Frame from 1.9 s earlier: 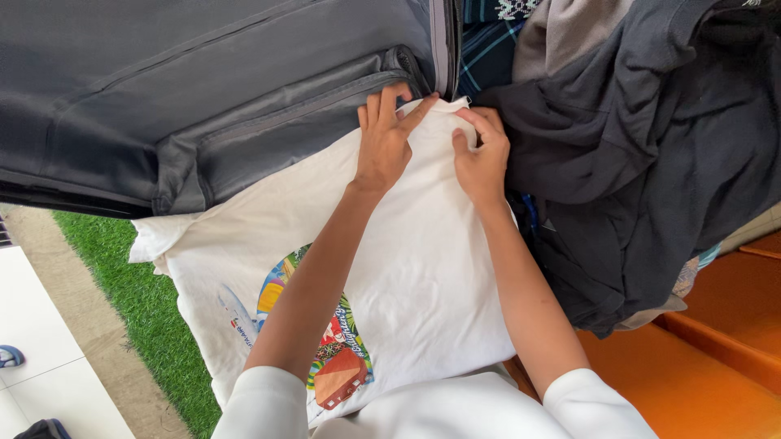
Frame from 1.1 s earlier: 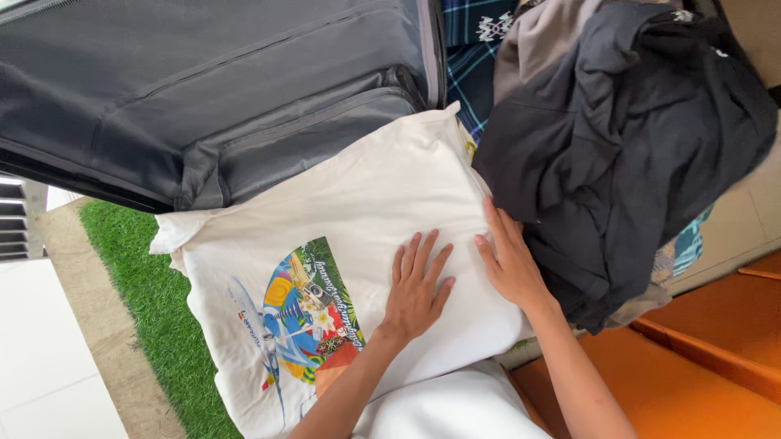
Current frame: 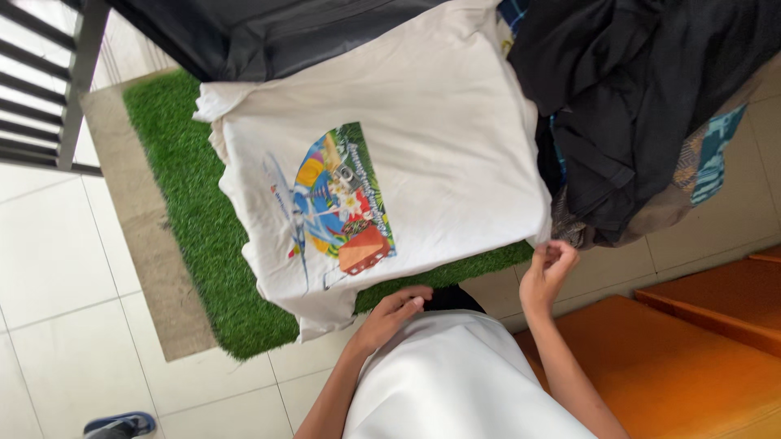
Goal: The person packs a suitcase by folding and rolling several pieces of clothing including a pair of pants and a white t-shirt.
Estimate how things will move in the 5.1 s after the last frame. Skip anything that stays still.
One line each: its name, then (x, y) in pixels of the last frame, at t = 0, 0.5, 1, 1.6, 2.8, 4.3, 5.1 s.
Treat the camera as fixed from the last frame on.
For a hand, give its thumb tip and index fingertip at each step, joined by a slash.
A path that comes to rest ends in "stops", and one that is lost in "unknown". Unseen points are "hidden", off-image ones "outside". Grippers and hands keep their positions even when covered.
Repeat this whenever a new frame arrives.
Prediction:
white printed t-shirt: (372, 165) (372, 176) (383, 182) (395, 192) (366, 153) (371, 149) (377, 145)
left hand: (419, 299)/(430, 290) (366, 290)/(370, 283) (373, 307)/(384, 302) (287, 329)/(293, 306) (246, 219)/(246, 215) (392, 199)/(369, 169) (283, 248)/(286, 238)
right hand: (539, 246)/(547, 241) (454, 257)/(452, 255) (477, 260)/(476, 245) (553, 237)/(550, 223) (539, 146)/(536, 148) (484, 159)/(500, 115) (511, 151)/(535, 111)

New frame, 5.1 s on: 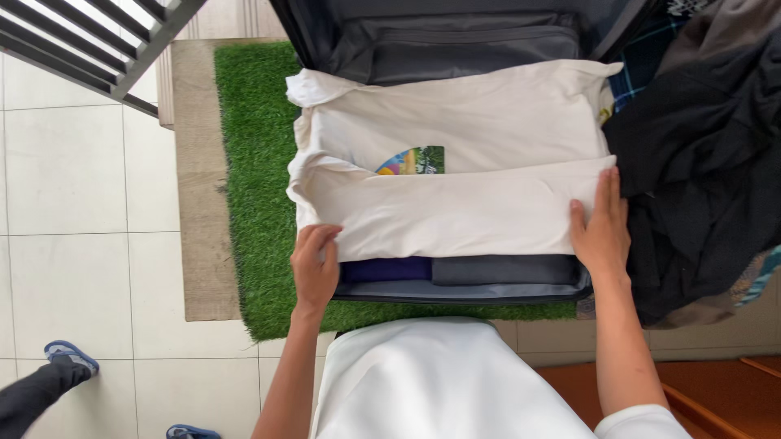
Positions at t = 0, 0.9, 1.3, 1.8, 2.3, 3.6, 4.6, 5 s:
white printed t-shirt: (451, 165) (444, 176) (442, 176) (427, 173) (417, 169) (437, 174) (442, 167) (449, 169)
left hand: (332, 239)/(337, 229) (276, 234)/(276, 231) (295, 230)/(283, 215) (277, 184)/(282, 177) (255, 183)/(260, 175) (313, 216)/(317, 193) (371, 176)/(359, 158) (411, 108)/(409, 79)
right hand: (575, 206)/(608, 175) (418, 244)/(432, 209) (393, 222)/(399, 199) (342, 162)/(347, 156) (356, 154)/(355, 154) (318, 225)/(341, 188) (446, 189)/(446, 165) (546, 120)/(551, 88)

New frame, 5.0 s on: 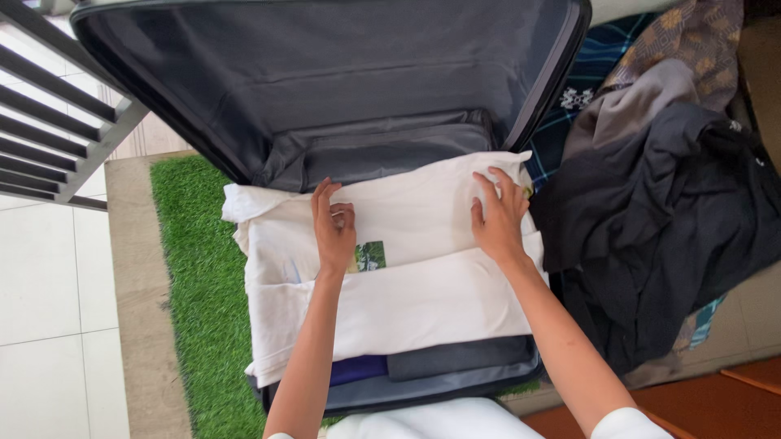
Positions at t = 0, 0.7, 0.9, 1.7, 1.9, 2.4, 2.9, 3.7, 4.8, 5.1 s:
white printed t-shirt: (390, 262) (395, 259) (399, 276) (404, 293) (403, 294) (397, 294) (403, 284) (407, 307) (381, 320) (372, 334)
left hand: (346, 207)/(340, 183) (329, 201)/(323, 193) (324, 218)/(313, 209) (352, 332)/(343, 323) (370, 314)/(363, 308) (449, 281)/(430, 249) (450, 279)/(431, 246) (287, 312)/(250, 302) (282, 323)/(267, 303) (273, 326)/(268, 309)
right hand: (477, 204)/(475, 176) (507, 182)/(505, 171) (520, 200)/(525, 192) (548, 300)/(549, 291) (541, 295)/(546, 287) (521, 241)/(531, 213) (529, 235)/(539, 204) (529, 259)/(541, 241) (292, 310)/(290, 294) (279, 311)/(287, 305)

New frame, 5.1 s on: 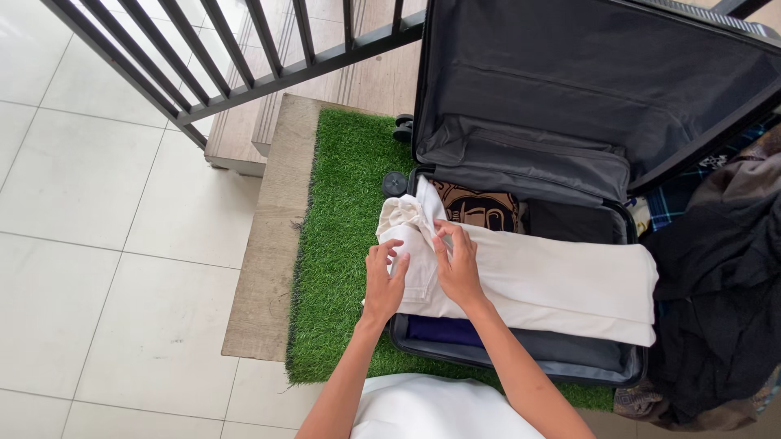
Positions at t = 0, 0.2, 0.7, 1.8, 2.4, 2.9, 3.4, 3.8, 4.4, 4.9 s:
white printed t-shirt: (510, 280) (514, 279) (515, 282) (520, 293) (520, 290) (522, 291) (523, 291) (525, 284) (521, 284) (530, 290)
left hand: (406, 257)/(400, 243) (386, 238)/(402, 235) (371, 273)/(375, 260) (359, 299)/(367, 316) (396, 227)/(399, 239) (394, 226)/(390, 222) (381, 235)/(371, 232) (390, 288)/(389, 292) (378, 294)/(376, 287) (426, 343)/(403, 304)
right hand: (435, 238)/(438, 237) (433, 261)/(432, 261) (455, 287)/(458, 284) (463, 309)/(466, 298) (455, 286)/(455, 280) (449, 288)/(445, 278) (441, 302)/(449, 274) (432, 316)/(450, 285) (436, 321)/(428, 298) (431, 309)/(425, 289)

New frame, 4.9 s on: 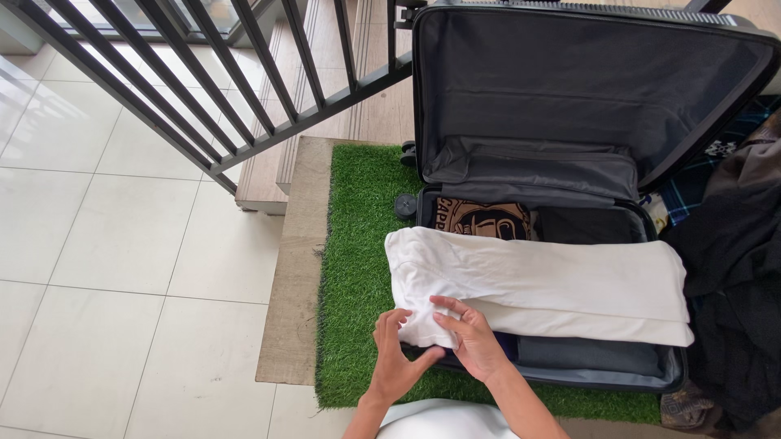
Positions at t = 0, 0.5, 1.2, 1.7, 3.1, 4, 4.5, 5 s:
white printed t-shirt: (533, 288) (528, 291) (528, 289) (528, 292) (524, 290) (537, 294) (518, 295) (513, 296)
left hand: (437, 352)/(410, 315) (388, 329)/(386, 317) (388, 282)/(389, 280) (384, 257)/(396, 261) (381, 263)/(372, 247) (460, 312)/(462, 291) (488, 313)/(498, 300) (539, 320)/(533, 308)
right hand: (438, 317)/(431, 299) (454, 358)/(439, 310) (455, 300)/(448, 298) (455, 269)/(456, 282) (426, 275)/(431, 249) (475, 320)/(474, 287) (568, 328)/(560, 309) (635, 311)/(642, 296)

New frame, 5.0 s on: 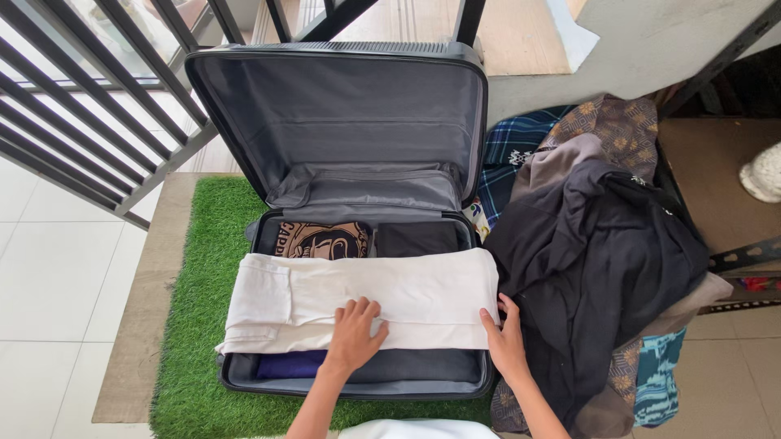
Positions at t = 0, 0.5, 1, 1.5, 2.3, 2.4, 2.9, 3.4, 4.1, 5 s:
white printed t-shirt: (362, 304) (365, 307) (355, 306) (329, 299) (321, 295) (322, 294) (331, 290) (355, 292) (348, 293) (366, 300)
left hand: (383, 326)/(377, 314) (457, 333)/(456, 315) (438, 304)/(434, 286) (381, 297)/(384, 293) (297, 294)/(296, 277) (296, 294)/(295, 278) (329, 287)/(323, 272) (349, 290)/(343, 274) (308, 291)/(311, 266) (357, 298)/(346, 266)
right hand: (483, 311)/(501, 296) (484, 302)/(486, 299) (450, 299)/(457, 281) (403, 301)/(399, 282) (374, 292)/(394, 280) (371, 286)/(386, 273) (407, 285)/(422, 268) (433, 291)/(448, 268) (416, 292)/(443, 281) (435, 292)/(438, 286)

